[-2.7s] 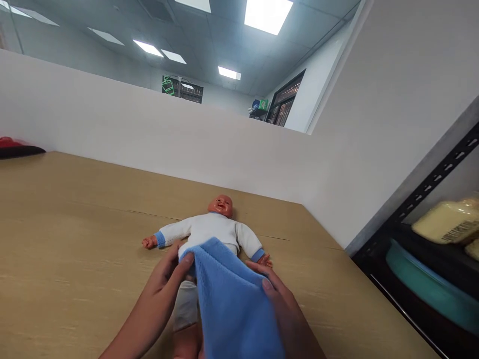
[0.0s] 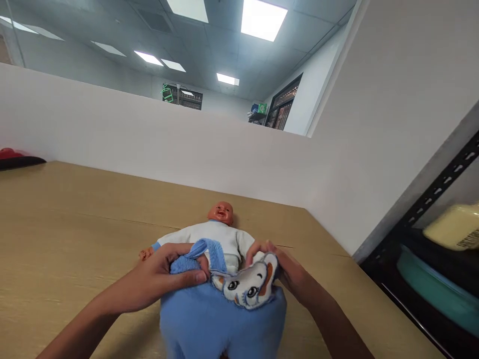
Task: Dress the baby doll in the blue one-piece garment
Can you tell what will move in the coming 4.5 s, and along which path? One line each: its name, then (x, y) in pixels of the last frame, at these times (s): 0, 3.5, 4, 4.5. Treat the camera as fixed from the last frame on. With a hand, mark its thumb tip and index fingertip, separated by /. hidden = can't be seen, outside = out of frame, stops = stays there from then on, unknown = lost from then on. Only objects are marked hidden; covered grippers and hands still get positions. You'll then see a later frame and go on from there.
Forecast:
blue one-piece garment: (223, 309) hidden hidden (195, 322)

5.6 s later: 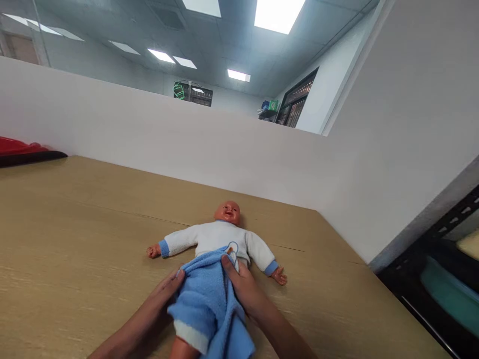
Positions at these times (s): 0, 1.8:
blue one-piece garment: (210, 301) (224, 305)
left hand: (189, 269)/(202, 262) (230, 288)/(236, 269)

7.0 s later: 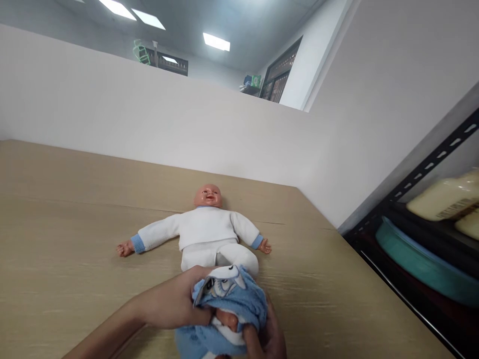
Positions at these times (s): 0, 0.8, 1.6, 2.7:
blue one-piece garment: (223, 309) hidden (220, 295) (215, 276)

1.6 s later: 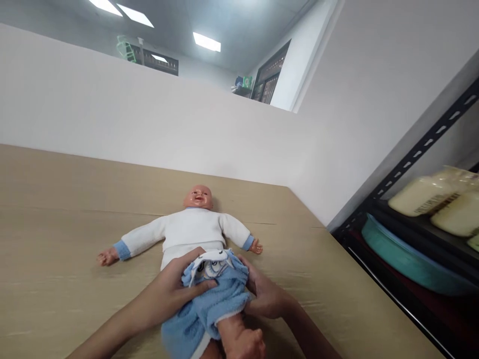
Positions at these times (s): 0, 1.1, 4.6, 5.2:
blue one-piece garment: (208, 301) (204, 282) (206, 281) (196, 274)
left hand: (210, 278)/(206, 249) (189, 252)/(194, 243) (177, 250)/(188, 255) (162, 255)/(162, 262)
right hand: (238, 316)/(226, 264) (224, 244)/(224, 241) unknown

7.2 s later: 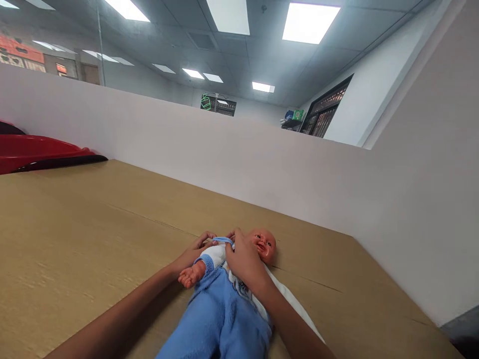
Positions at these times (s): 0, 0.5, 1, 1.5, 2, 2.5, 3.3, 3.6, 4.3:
baby doll in white clothes: (232, 289) (235, 292) (240, 292) (239, 293) (238, 299) (236, 306) (240, 309) (242, 314) (239, 313)
blue one-piece garment: (221, 317) (227, 319) (233, 322) (231, 324) (232, 330) (242, 349) (240, 345) (238, 347) (234, 346)
right hand: (231, 245)/(226, 240) (231, 249)/(229, 248) (241, 247)/(246, 257) (246, 260)/(251, 271) (268, 294)/(267, 295) outside/(312, 325) (290, 301)/(302, 287) (278, 317)/(277, 300) (291, 296)/(290, 302)

